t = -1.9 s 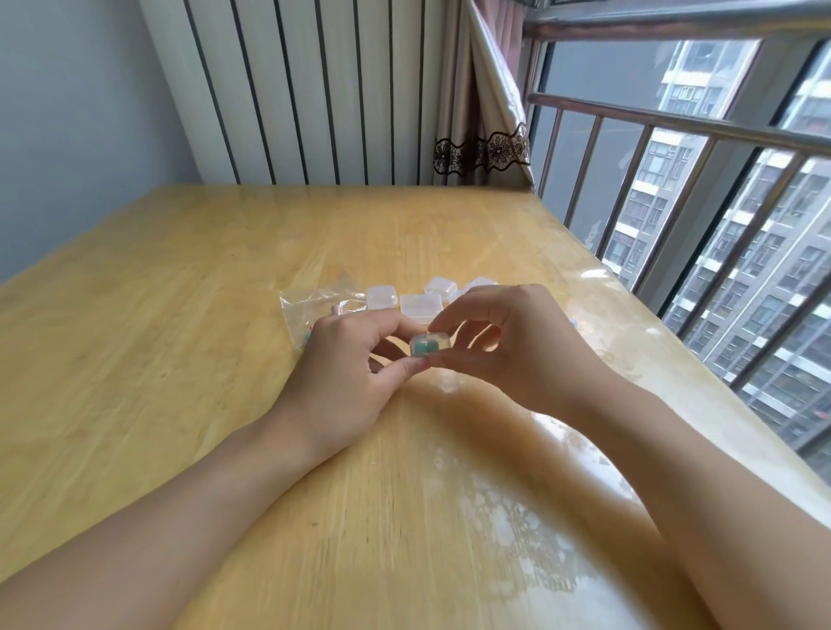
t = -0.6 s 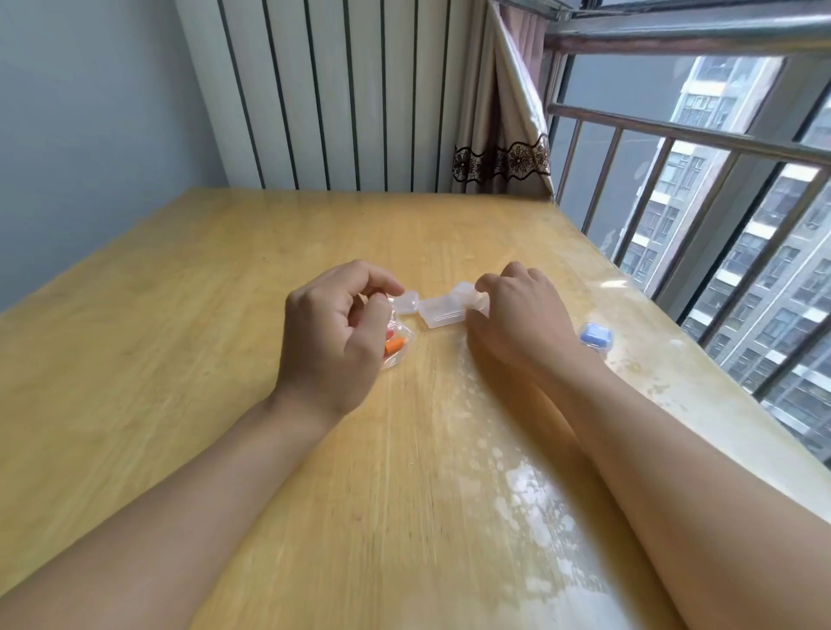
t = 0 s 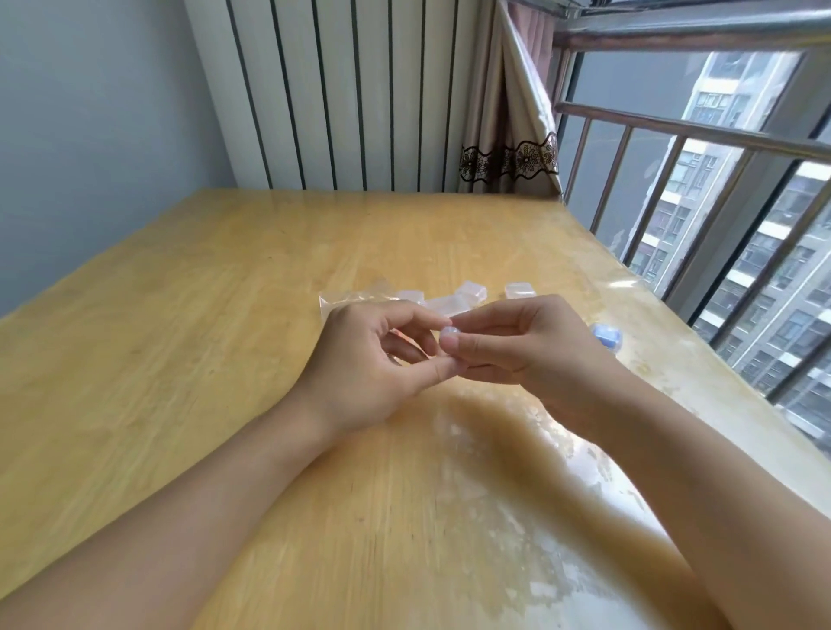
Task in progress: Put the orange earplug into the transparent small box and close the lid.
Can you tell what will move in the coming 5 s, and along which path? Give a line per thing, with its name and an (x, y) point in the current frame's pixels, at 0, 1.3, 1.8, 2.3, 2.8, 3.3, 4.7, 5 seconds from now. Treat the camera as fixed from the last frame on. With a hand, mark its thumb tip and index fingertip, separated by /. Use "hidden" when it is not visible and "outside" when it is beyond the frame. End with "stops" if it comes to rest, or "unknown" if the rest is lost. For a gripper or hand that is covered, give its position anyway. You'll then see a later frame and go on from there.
small square clear box: (449, 338) (455, 359) (459, 361) (462, 378) stops
clear plastic bag of earplugs: (345, 303) (345, 303) (345, 303) (345, 303) (375, 336) (372, 327) hidden (367, 315)
orange foam earplug: hidden hidden hidden hidden hidden hidden (435, 341) (446, 363)
orange foam earplug: hidden hidden hidden hidden hidden hidden (464, 341) (469, 367)
left hand: (459, 361)/(452, 330) (455, 388)/(450, 352) (449, 384)/(446, 361) (344, 294)/(351, 294) (387, 325)/(376, 354) (388, 344)/(383, 325) (431, 345)/(423, 315) (436, 358)/(454, 352)
right hand: (448, 348)/(446, 334) (449, 367)/(446, 362) (476, 325)/(467, 325) (453, 327)/(448, 321) (387, 336)/(390, 341) (390, 338)/(409, 334) (476, 344)/(474, 331) (486, 368)/(466, 358)

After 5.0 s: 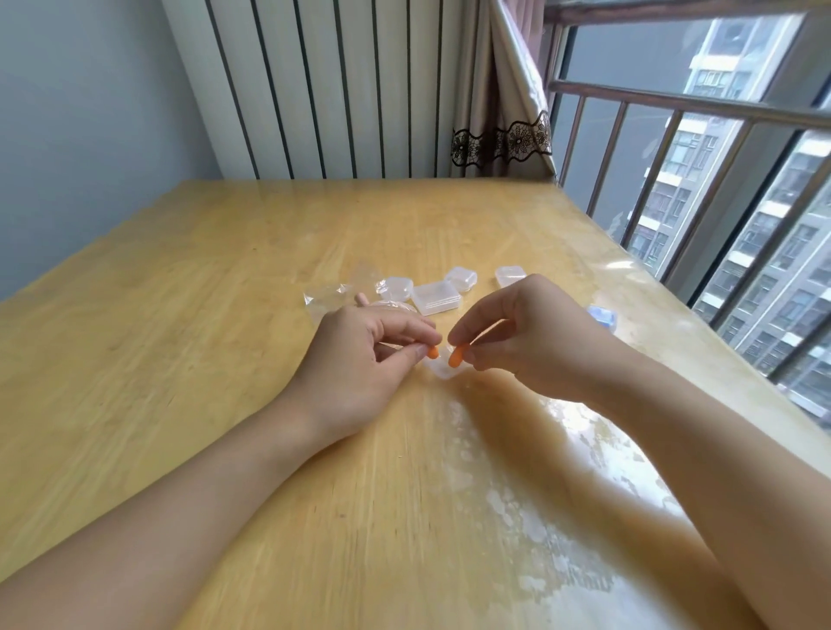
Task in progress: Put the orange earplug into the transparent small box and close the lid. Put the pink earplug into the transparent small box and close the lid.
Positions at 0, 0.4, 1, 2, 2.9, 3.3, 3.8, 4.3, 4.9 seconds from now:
small square clear box: (445, 365) (445, 365) (452, 377) (458, 367) (455, 372) (458, 372) (508, 305) hidden hidden
orange foam earplug: (432, 351) (425, 364) (443, 372) (449, 376) (446, 368) (449, 371) (505, 305) hidden hidden
orange foam earplug: (457, 355) (458, 358) (457, 367) (461, 376) (458, 367) (461, 370) (514, 305) hidden hidden
left hand: (422, 346)/(441, 340) (454, 387)/(443, 364) (466, 386)/(456, 363) (472, 393)/(462, 368) (442, 382)/(447, 363) (456, 370)/(449, 383) (404, 322)/(410, 310) (350, 281)/(366, 277) (418, 305)/(398, 276)
right hand: (474, 355)/(454, 345) (452, 386)/(445, 354) (456, 385)/(456, 364) (460, 353)/(453, 319) (442, 380)/(440, 359) (449, 378)/(441, 362) (496, 316)/(512, 303) (474, 304)/(474, 275) (423, 294)/(427, 266)

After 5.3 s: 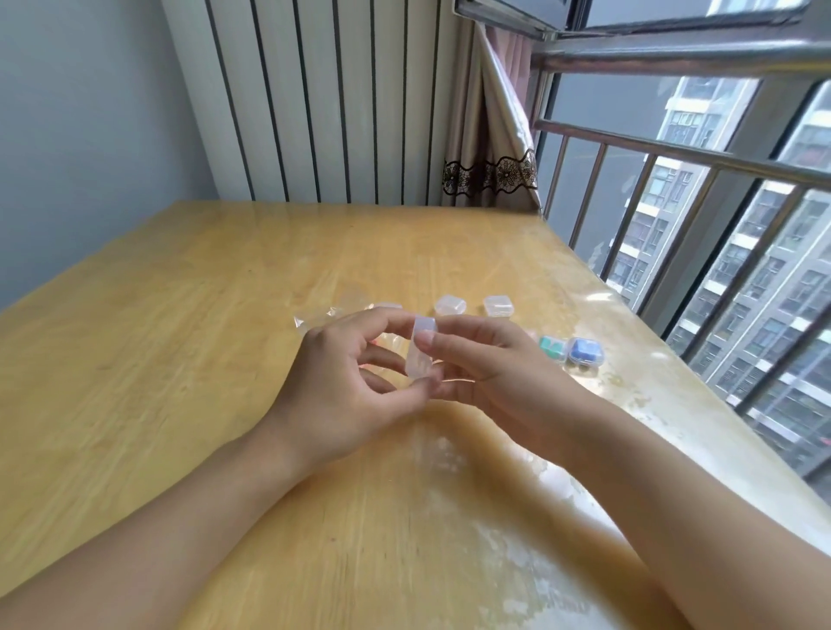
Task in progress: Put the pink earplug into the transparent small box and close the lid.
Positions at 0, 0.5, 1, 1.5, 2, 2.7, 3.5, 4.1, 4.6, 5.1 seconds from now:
rectangular clear box: (421, 347) (395, 342) (417, 340) (414, 348) (422, 361) (419, 356) (444, 338) (435, 347) (442, 379) (436, 379)
left hand: (436, 383)/(433, 329) (413, 344)/(401, 324) (428, 378)/(415, 311) (426, 366)/(416, 306) (433, 390)/(429, 326) (427, 373)/(427, 313) (423, 380)/(441, 291) (402, 338)/(411, 318) (423, 391)/(416, 371) (435, 390)/(434, 362)
right hand: (421, 340)/(404, 343) (408, 352)/(401, 329) (420, 362)/(395, 359) (420, 355)/(406, 352) (431, 373)/(437, 389) (425, 350)/(409, 342) (419, 342)/(424, 355) (442, 340)/(417, 319) (436, 324)/(476, 329) (415, 379)/(425, 352)

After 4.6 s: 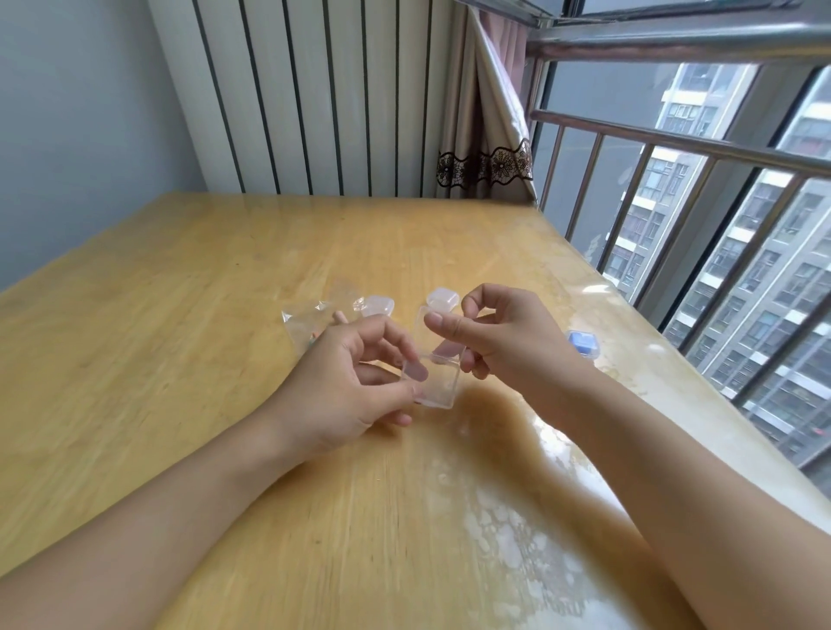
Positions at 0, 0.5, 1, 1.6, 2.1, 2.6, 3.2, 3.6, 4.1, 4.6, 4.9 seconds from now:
rectangular clear box: (434, 374) (427, 374) (445, 374) hidden hidden (455, 375) stops
clear plastic bag of earplugs: (322, 316) (322, 316) (322, 316) (337, 345) (328, 357) (331, 366) (328, 340) stops
pink foam earplug: hidden hidden hidden hidden hidden hidden hidden (422, 342) (438, 356) (443, 369) (444, 373)
pink foam earplug: hidden hidden hidden hidden hidden hidden (450, 336) (467, 348) (469, 355) (464, 365) (463, 374)
left hand: (414, 387)/(406, 366) (426, 386)/(425, 357) (317, 306)/(314, 291) (336, 338)/(338, 318) (345, 306)/(347, 330) (348, 343)/(343, 325) (367, 306)/(353, 252) (427, 342)/(436, 320) (435, 374)/(452, 346) (444, 382)/(454, 372) (453, 386)/(466, 369)
right hand: (426, 317)/(468, 322) (404, 374)/(416, 347) (456, 375)/(449, 356) (356, 355)/(365, 355) (344, 357)/(377, 375) (350, 372)/(373, 380) (447, 349)/(472, 358) (455, 335)/(452, 340) (473, 373)/(466, 353) (459, 373)/(462, 363) (455, 374)/(451, 366)

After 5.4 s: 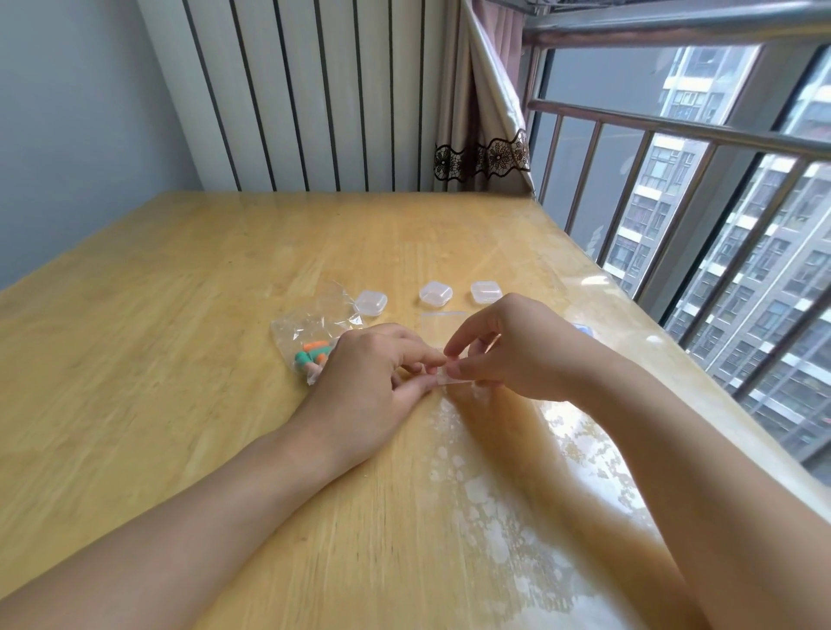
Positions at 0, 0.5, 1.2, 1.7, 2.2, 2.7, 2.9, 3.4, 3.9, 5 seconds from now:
rectangular clear box: (449, 370) (449, 370) (449, 370) (438, 365) (439, 374) (443, 376) (445, 377) (443, 376) (542, 286) hidden
pink foam earplug: (435, 372) (432, 370) (428, 368) (425, 367) (424, 375) (431, 377) (432, 379) (431, 379) (535, 286) hidden
pink foam earplug: (453, 369) (444, 363) (447, 366) (449, 364) (451, 369) (452, 376) (453, 376) (453, 378) (552, 289) hidden
left hand: (438, 377)/(459, 361) (430, 366)/(447, 350) (433, 372)/(450, 361) (438, 384)/(394, 342) (445, 387)/(430, 359) (430, 394)/(426, 380) (431, 394)/(426, 381) (434, 390)/(429, 383) (413, 351)/(412, 340) (353, 293)/(355, 292)
right hand: (442, 369)/(447, 359) (434, 367)/(439, 354) (440, 373)/(440, 354) (448, 344)/(452, 302) (443, 378)/(428, 354) (469, 388)/(446, 369) (461, 380)/(445, 369) (447, 397)/(449, 377) (538, 297)/(549, 289) (486, 301)/(465, 285)

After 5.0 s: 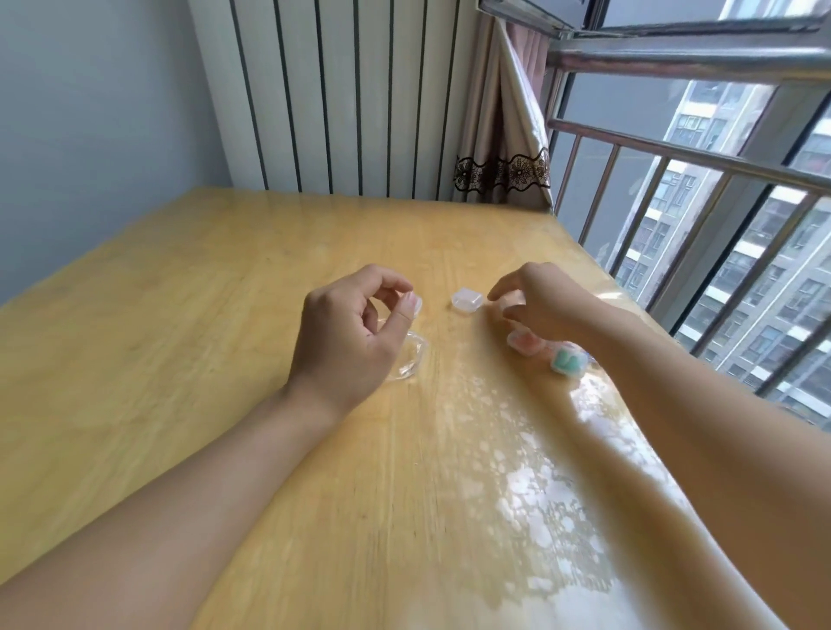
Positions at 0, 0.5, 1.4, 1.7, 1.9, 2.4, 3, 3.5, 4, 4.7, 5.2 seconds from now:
small square clear box: (510, 301) (473, 331) (453, 344) (473, 375) (486, 391) hidden hidden hidden hidden hidden hidden
clear plastic bag of earplugs: (406, 355) (406, 355) (406, 355) (406, 355) (406, 355) (365, 336) (366, 335) (378, 333) (375, 330) (388, 341) (397, 355)
left hand: (409, 295)/(410, 294) (467, 358)/(468, 334) (442, 344)/(442, 334) (482, 382)/(466, 361) (490, 396)/(468, 367) (340, 302)/(303, 297) (354, 302)/(349, 309) (365, 294)/(348, 287) (367, 311)/(351, 300) (382, 311)/(344, 268) (414, 372)/(418, 354)
right hand: (515, 310)/(494, 294) (457, 335)/(454, 317) (475, 355)/(451, 330) (492, 339)/(483, 324) (487, 349)/(473, 338) (397, 377)/(375, 361) (392, 385)/(370, 381) (399, 376)/(399, 398) (406, 370)/(405, 380) (405, 357)/(424, 373) (421, 365)/(412, 354)

